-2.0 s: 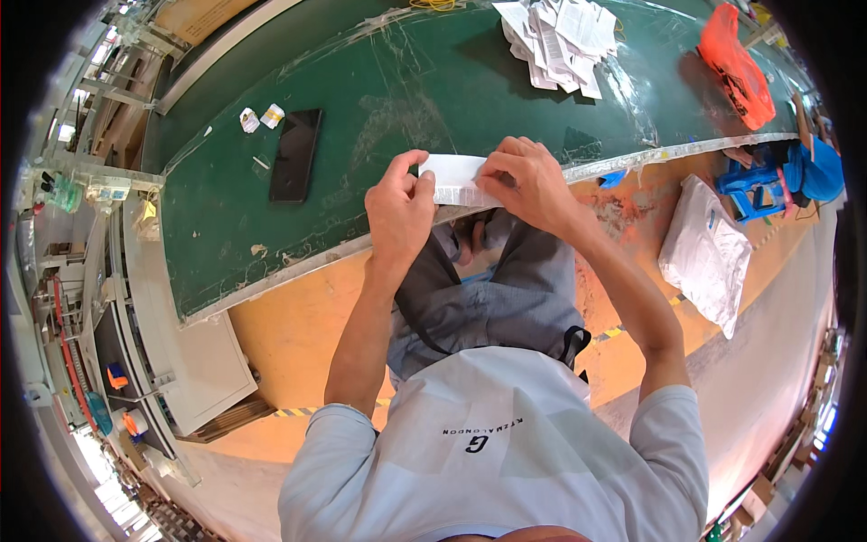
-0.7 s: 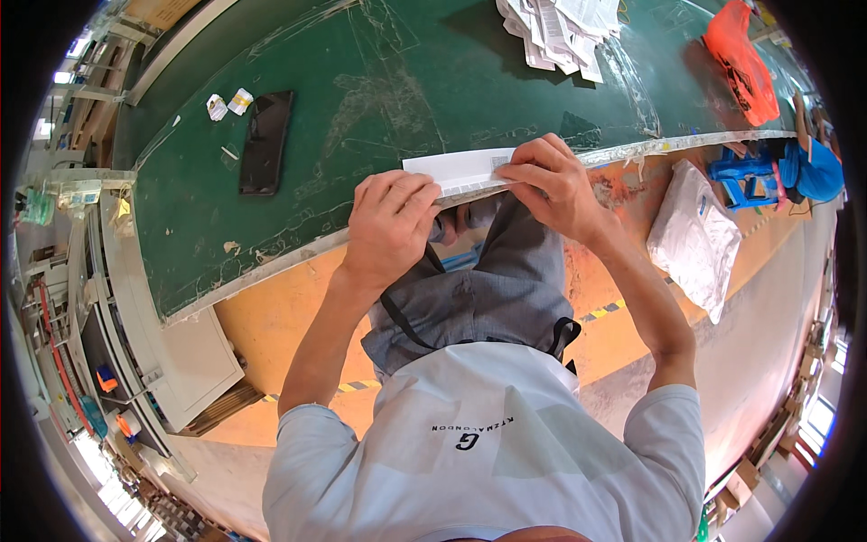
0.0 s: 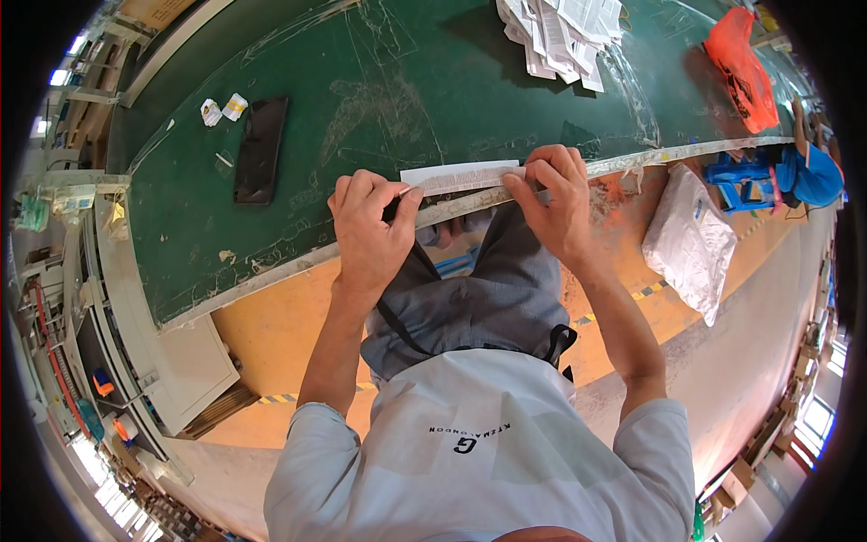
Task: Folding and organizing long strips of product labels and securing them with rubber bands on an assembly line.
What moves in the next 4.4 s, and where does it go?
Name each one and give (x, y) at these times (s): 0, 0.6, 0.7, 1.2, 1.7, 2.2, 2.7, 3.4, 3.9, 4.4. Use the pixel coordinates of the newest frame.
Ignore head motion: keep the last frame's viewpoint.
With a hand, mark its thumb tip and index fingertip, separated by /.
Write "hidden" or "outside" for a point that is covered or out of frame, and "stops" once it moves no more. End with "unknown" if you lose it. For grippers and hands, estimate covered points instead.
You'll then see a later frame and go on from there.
white printed paper label: (461, 178) (459, 177) (460, 178) (462, 177) (452, 178) (458, 175) (452, 178) (506, 147) (465, 138) (455, 108)
left hand: (416, 194)/(406, 192) (416, 185)/(399, 189) (416, 185)/(399, 189) (417, 183)/(399, 193) (417, 184)/(395, 158) (498, 244)/(499, 186) (401, 230)/(400, 191) (436, 131)/(441, 130) (426, 109)/(430, 114) (400, 90)/(400, 98)
right hand: (512, 180)/(526, 179) (512, 172)/(528, 176) (513, 170)/(527, 174) (516, 170)/(529, 173) (496, 218)/(471, 188) (548, 210)/(522, 177) (522, 203)/(516, 185) (563, 166)/(562, 164) (437, 125)/(458, 123) (505, 113)/(514, 134)

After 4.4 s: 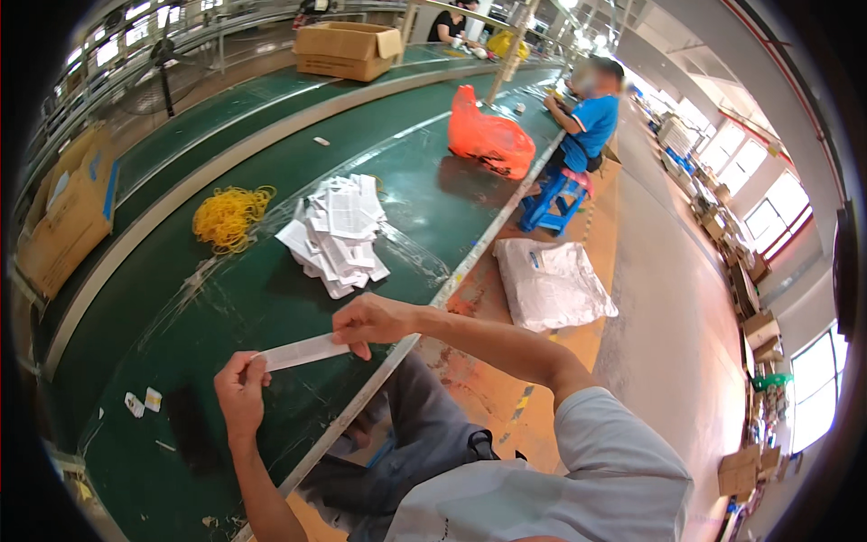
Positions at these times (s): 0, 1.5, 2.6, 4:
white printed paper label: (302, 352) (352, 381) (337, 382) (327, 385)
left hand: (260, 357)/(264, 362) (273, 350)/(276, 344) unknown
right hand: (334, 337)/(349, 347) (387, 390)/(352, 386) (372, 397)/(342, 393) (353, 406)/(330, 395)

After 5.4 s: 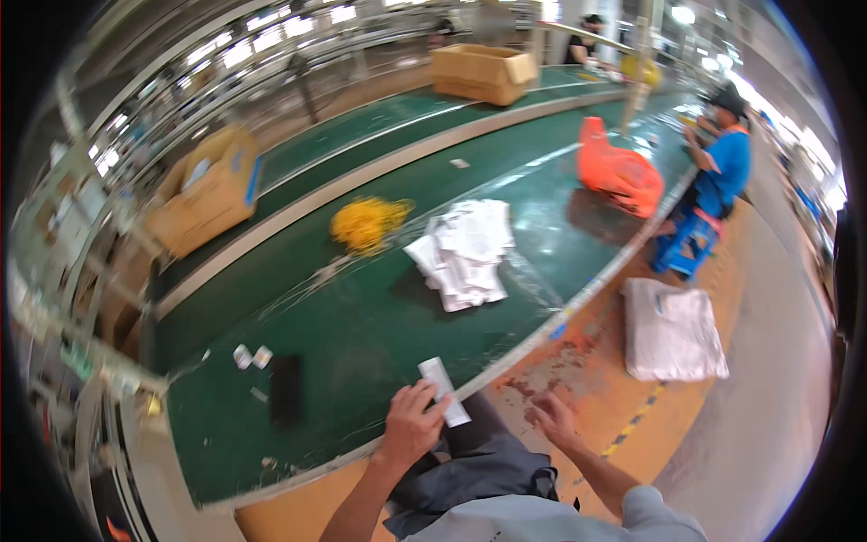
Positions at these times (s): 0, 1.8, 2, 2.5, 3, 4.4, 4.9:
left hand: (436, 416)/(445, 399) (459, 405)/(456, 391) (456, 404)/(450, 394) (453, 404)/(448, 389) (445, 422)/(442, 397) (445, 417)/(446, 394) (444, 413)/(445, 394)
right hand: (529, 414)/(528, 409) (548, 400)/(540, 393) (522, 399)/(517, 390) (473, 398)/(454, 384) (474, 407)/(453, 401) (458, 382)/(470, 378) (455, 377)/(470, 376)

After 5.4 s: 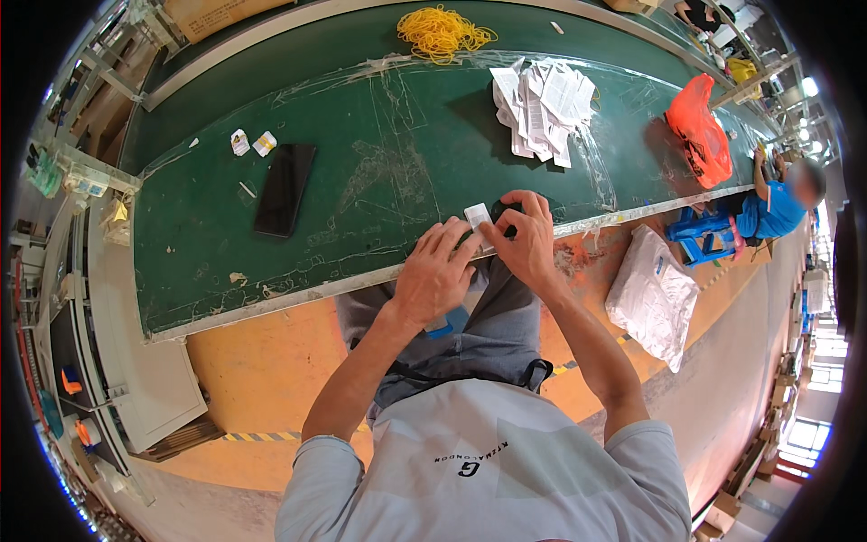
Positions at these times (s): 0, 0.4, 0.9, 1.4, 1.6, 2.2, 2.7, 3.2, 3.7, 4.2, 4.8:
right hand: (488, 227)/(503, 232) (494, 229)/(505, 232) (490, 275)/(485, 244) (514, 274)/(513, 250) (505, 268)/(509, 244) (498, 272)/(483, 248) (496, 260)/(496, 236) (496, 259)/(491, 245) (494, 245)/(500, 238) (492, 238)/(504, 234) (492, 251)/(495, 229)

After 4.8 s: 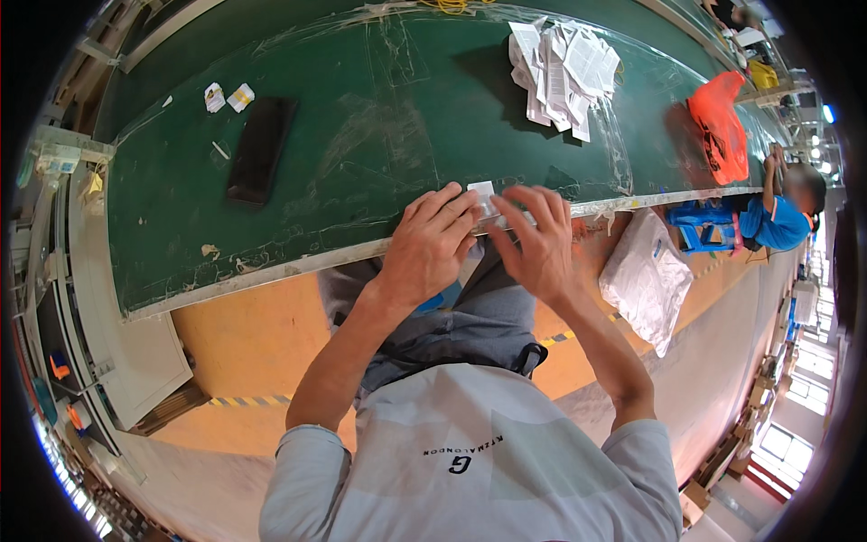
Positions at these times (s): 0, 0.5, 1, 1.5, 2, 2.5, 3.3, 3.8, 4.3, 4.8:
white printed paper label: (482, 199) (481, 200) (483, 197) (482, 191) (477, 191) (475, 192) (486, 179) (489, 192) (486, 207) (488, 156)
left hand: (467, 239)/(477, 208) (467, 238)/(475, 209) (478, 231)/(480, 202) (477, 209)/(478, 201) (469, 191)/(465, 184) (466, 190)/(465, 181) (476, 170)/(473, 174) (479, 183)/(476, 184) (481, 195)/(481, 199) (481, 138)/(487, 116)
right hand: (495, 226)/(501, 202) (503, 251)/(486, 222) (504, 241)/(497, 214) (499, 210)/(496, 200) (490, 191)/(498, 186) (491, 196)/(495, 190) (494, 183)/(495, 186) (495, 194)/(492, 196) (491, 194)/(487, 209) (498, 156)/(489, 181)

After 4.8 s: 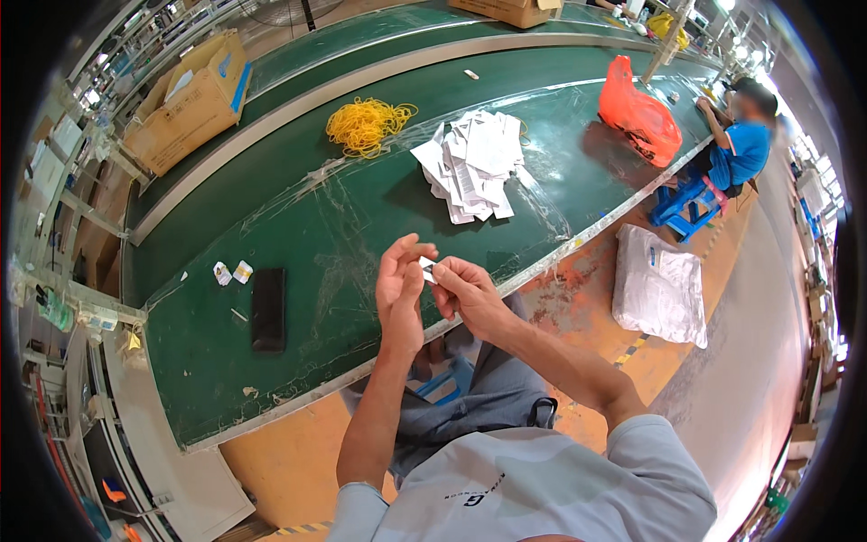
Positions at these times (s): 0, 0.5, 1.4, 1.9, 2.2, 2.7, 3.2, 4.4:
white printed paper label: hidden hidden (492, 140) (507, 119) (444, 151) (435, 203) (429, 207) (436, 232)
left hand: (409, 263)/(415, 240) (403, 215)/(412, 193) (393, 207)/(403, 222) (400, 207)/(411, 215) (378, 200)/(406, 193) (405, 211)/(407, 215) (405, 214)/(405, 219) (450, 250)/(449, 247)
right hand: (435, 267)/(437, 288) (466, 249)/(470, 257) (497, 164)/(499, 167) (524, 128)/(526, 128) (499, 155)/(500, 166) (482, 202)/(479, 211) (472, 234)/(475, 216) (476, 259)/(476, 247)

